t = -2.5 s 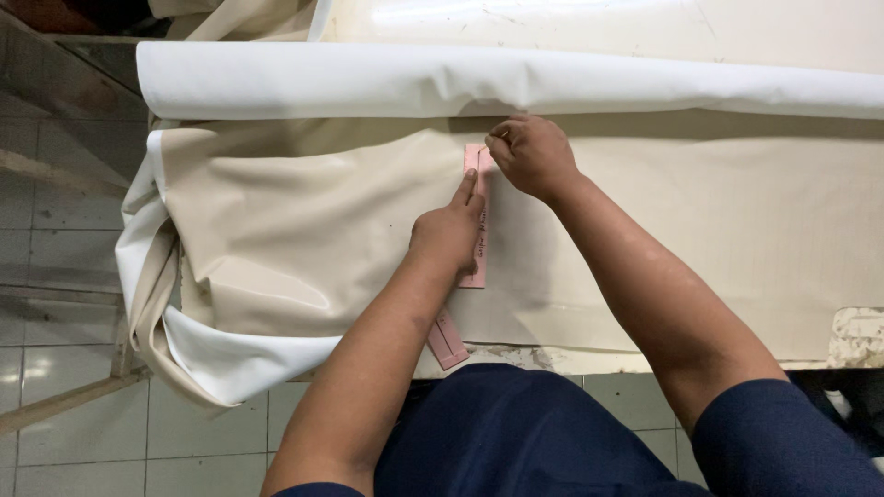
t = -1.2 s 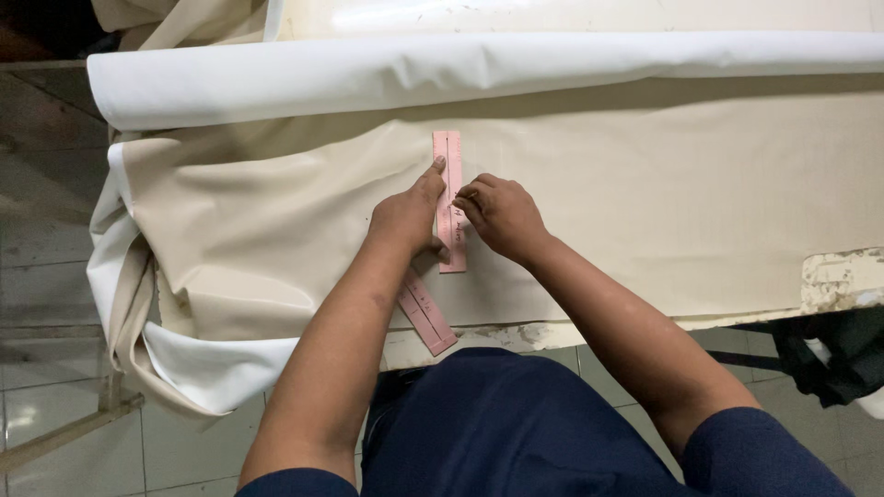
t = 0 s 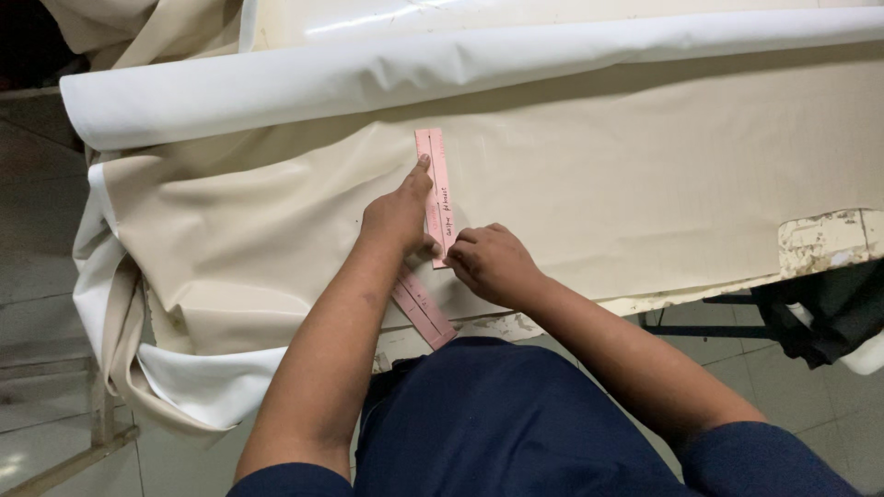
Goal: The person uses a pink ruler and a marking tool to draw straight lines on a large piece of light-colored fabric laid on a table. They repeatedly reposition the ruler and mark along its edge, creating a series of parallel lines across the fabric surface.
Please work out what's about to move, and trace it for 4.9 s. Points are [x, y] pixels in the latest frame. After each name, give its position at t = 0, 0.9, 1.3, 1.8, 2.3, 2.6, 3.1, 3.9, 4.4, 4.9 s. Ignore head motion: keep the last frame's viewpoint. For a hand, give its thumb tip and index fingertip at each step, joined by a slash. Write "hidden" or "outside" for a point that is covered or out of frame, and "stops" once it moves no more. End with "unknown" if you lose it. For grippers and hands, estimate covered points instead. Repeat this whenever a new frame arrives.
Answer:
long pink ruler template: [437, 197] [438, 197] [438, 197] [438, 197] [438, 197] [438, 197] [438, 197] [438, 197] [414, 199] [408, 200]
thin marking tool: [449, 257] [487, 249] hidden hidden hidden hidden hidden hidden hidden hidden
large beige fabric with white backing: [495, 193] [495, 193] [495, 193] [494, 190] [509, 205] [514, 209] [508, 202] [495, 194] [472, 194] [472, 194]
left hand: [432, 256]/[423, 168] [421, 250]/[407, 206] [401, 275]/[386, 248] [192, 119]/[154, 149] [268, 71]/[197, 22] [117, 14]/outside [213, 87]/[217, 69] [372, 280]/[365, 238] [410, 307]/[405, 273] [389, 256]/[383, 201]
right hand: [451, 264]/[454, 262] [493, 256]/[476, 241] [476, 280]/[468, 237] [500, 291]/[488, 242] [518, 306]/[511, 259] [518, 310]/[514, 263] [520, 309]/[514, 262] [505, 291]/[493, 241] [426, 260]/[432, 219] [444, 257]/[427, 224]

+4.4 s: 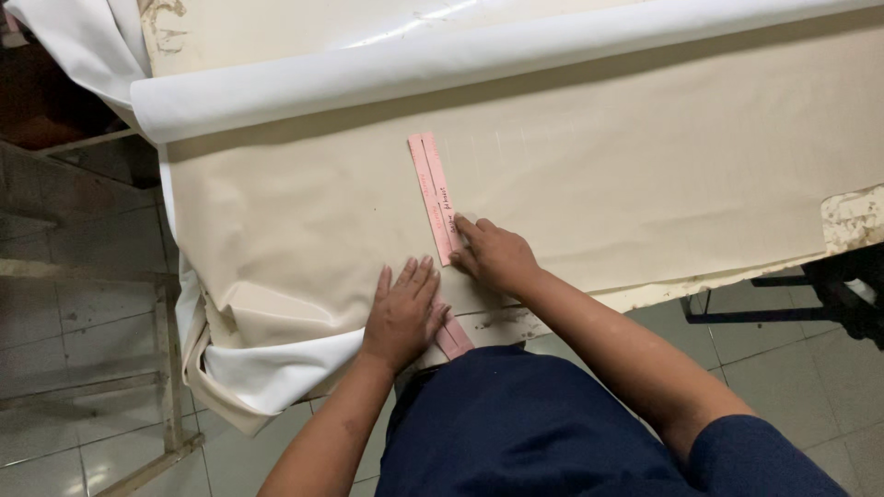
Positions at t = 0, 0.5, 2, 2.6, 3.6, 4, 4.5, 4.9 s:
thin marking tool: hidden hidden [483, 238] hidden hidden hidden [430, 226] [434, 243]
left hand: [442, 304]/[435, 272] [419, 257]/[410, 205] [424, 261]/[420, 211] [425, 257]/[421, 209] [428, 257]/[422, 210] [429, 260]/[429, 219] [480, 261]/[468, 234] [495, 257]/[479, 234]
right hand: [454, 258]/[458, 218] [472, 254]/[453, 223] [481, 256]/[474, 227] [475, 259]/[464, 232] [455, 259]/[455, 225] [461, 262]/[457, 231] [428, 227]/[431, 222] [430, 258]/[434, 255]

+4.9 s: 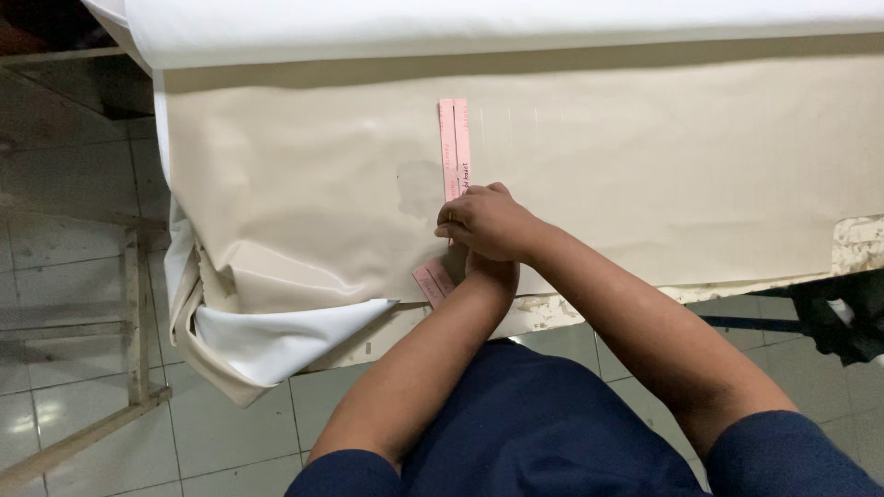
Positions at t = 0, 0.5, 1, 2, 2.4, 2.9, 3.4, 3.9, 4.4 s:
thin marking tool: [447, 218] [442, 118] [445, 96] [462, 150] [471, 167] [465, 190] [464, 242] [498, 220] [489, 202]
left hand: [502, 238]/[488, 213] [473, 215]/[470, 206] [458, 240]/[456, 168] [453, 236]/[448, 173] [453, 242]/[444, 177] [449, 243]/[443, 177] [446, 237]/[444, 174] [444, 239]/[445, 170] [426, 239]/[425, 172]
right hand: [442, 234]/[445, 231] [439, 113]/[444, 118] [443, 95]/[449, 96] [463, 153]/[468, 156] [469, 171]/[471, 167] [468, 197]/[465, 191] [468, 245]/[470, 239] [494, 227]/[489, 224] [476, 214]/[461, 203]

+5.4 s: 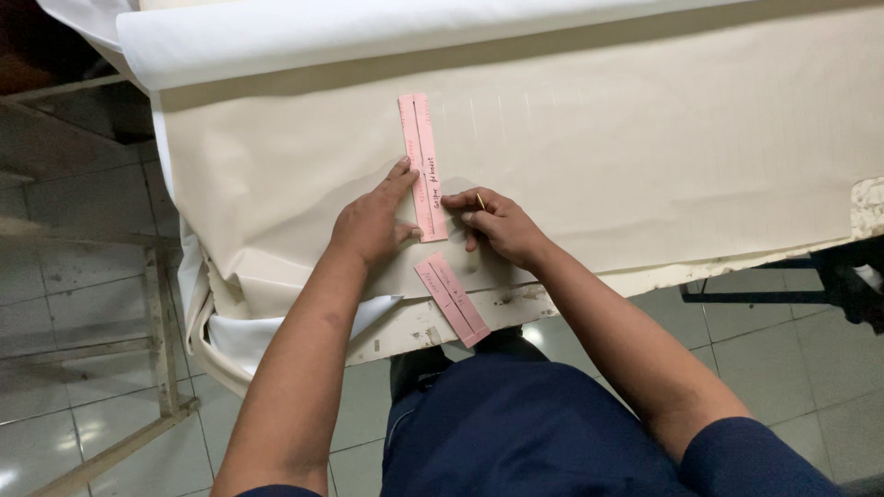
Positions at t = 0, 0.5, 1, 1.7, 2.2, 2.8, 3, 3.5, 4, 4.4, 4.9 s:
thin marking tool: [481, 202] [480, 203] [463, 230] [436, 243] [426, 209] [413, 150] [408, 104] [418, 87] [429, 98] [436, 156] [445, 233]
left hand: [417, 238]/[413, 172] [417, 239]/[416, 178] [419, 239]/[418, 178] [419, 236]/[419, 183] [468, 246]/[465, 214] [464, 202]/[442, 174] [442, 208]/[441, 189] [429, 201]/[431, 158] [432, 225]/[422, 172] stops
right hand: [468, 218]/[448, 204] [467, 218]/[448, 206] [460, 217]/[455, 219] [449, 254]/[443, 247] [422, 218]/[427, 214] [415, 152]/[423, 154] [406, 97]/[414, 103] [414, 87]/[421, 88] [423, 93]/[427, 96] [432, 153]/[442, 157] [444, 242]/[453, 239]

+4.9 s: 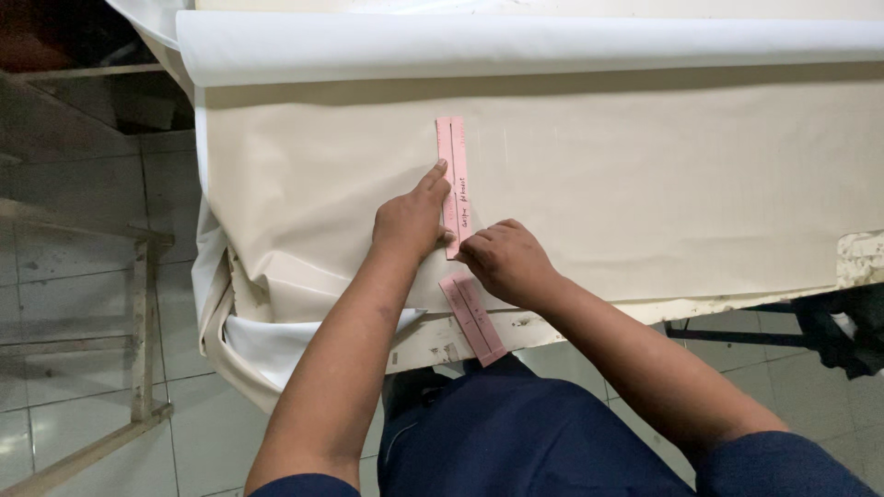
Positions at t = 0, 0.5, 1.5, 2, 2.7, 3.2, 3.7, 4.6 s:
long pink ruler template: [454, 188] [447, 185] [417, 189] [419, 188] [421, 189] [422, 189] [425, 187] [434, 188]
thin marking tool: [463, 251] [470, 207] [468, 212] [469, 215] [468, 216] [469, 215] [434, 260] [424, 240]
left hand: [446, 240]/[442, 189] [433, 245]/[428, 187] [410, 251]/[403, 195] [413, 250]/[405, 195] [414, 250]/[407, 196] [416, 250]/[411, 195] [419, 247]/[414, 197] [485, 245]/[475, 218]
right hand: [461, 260]/[469, 258] [466, 220]/[449, 219] [463, 227]/[445, 217] [462, 229]/[444, 219] [460, 231]/[444, 220] [463, 220]/[447, 222] [441, 262]/[438, 253] [421, 246]/[424, 242]

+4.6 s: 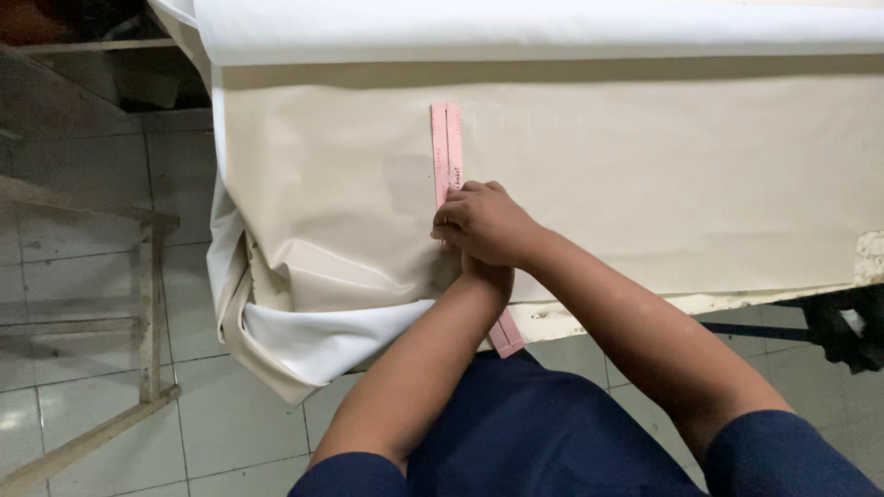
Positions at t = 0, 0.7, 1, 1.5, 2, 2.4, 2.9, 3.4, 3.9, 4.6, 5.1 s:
long pink ruler template: [447, 175] [456, 177] [459, 177] [458, 185] [455, 183] [450, 180] [445, 175] [424, 157] [422, 155] [401, 151] [388, 151]
thin marking tool: [441, 228] [442, 110] [449, 97] [466, 112] [466, 178] [461, 239] [478, 225] [474, 232] [501, 219] [528, 227] [555, 218]
left hand: [498, 234]/[488, 206] [471, 226]/[466, 206] [462, 213]/[463, 197] [456, 235]/[456, 175] [447, 231]/[445, 179] [441, 226]/[440, 178] [467, 228]/[426, 159] [430, 199]/[412, 162] [431, 199]/[410, 167] [420, 203]/[403, 178] [412, 201]/[389, 177]
right hand: [438, 234]/[441, 230] [441, 105]/[445, 109] [449, 96]/[451, 98] [467, 110]/[470, 108] [468, 182]/[469, 179] [462, 240]/[465, 237] [486, 230]/[478, 211] [461, 249]/[482, 203] [493, 227]/[519, 191] [520, 232]/[541, 195] [551, 231]/[553, 204]

